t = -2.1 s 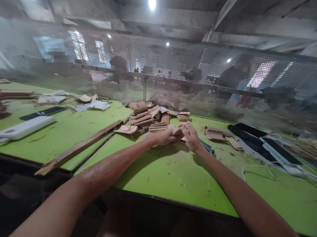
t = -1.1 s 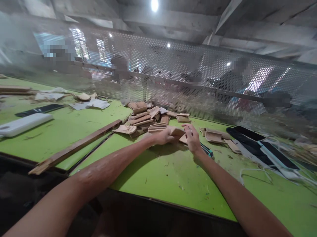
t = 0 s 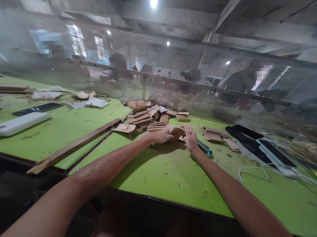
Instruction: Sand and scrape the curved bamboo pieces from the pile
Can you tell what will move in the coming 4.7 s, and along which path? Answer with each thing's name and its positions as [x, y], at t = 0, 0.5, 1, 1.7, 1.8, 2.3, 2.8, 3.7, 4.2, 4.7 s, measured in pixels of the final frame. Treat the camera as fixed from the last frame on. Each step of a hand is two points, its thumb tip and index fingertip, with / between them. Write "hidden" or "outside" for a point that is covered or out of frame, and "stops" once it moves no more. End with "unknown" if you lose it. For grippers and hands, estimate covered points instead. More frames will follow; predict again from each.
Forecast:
left hand: [180, 138]/[182, 137] [180, 141]/[179, 143] [180, 140]/[180, 141] [180, 142]/[178, 143] [181, 143]/[177, 143] [177, 142]/[176, 142] [180, 142]/[180, 141] [183, 140]/[182, 142] [181, 134]/[181, 137] [183, 139]/[185, 138]

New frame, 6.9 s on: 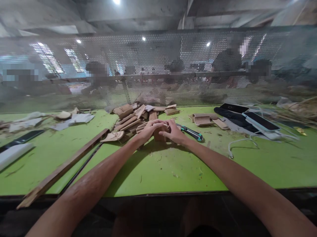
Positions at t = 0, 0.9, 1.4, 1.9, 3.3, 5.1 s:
curved bamboo piece: [160, 133] [160, 131] [162, 127] stops
left hand: [165, 124]/[167, 126] [167, 126]/[168, 120] [160, 116]/[168, 123] [161, 114]/[166, 123] [163, 116]/[166, 125] [163, 117]/[164, 128]
right hand: [158, 133]/[161, 124] [168, 125]/[165, 112] [167, 125]/[161, 118] [164, 128]/[159, 117] [163, 127]/[158, 127] [161, 127]/[157, 125]

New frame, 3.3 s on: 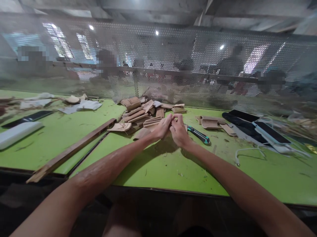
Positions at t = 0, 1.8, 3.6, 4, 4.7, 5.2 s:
right hand: [171, 125]/[166, 124] [169, 125]/[165, 122] [172, 123]/[166, 118] [174, 122]/[169, 121] [173, 123]/[168, 123] [175, 123]/[171, 121]

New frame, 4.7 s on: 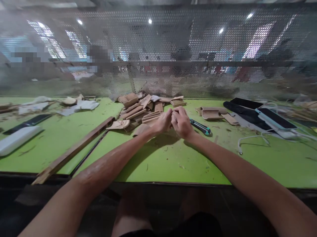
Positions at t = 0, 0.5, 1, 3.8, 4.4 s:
right hand: [172, 116]/[167, 116] [174, 116]/[170, 115] [174, 116]/[168, 117] [172, 118]/[167, 118] [176, 116]/[175, 120]

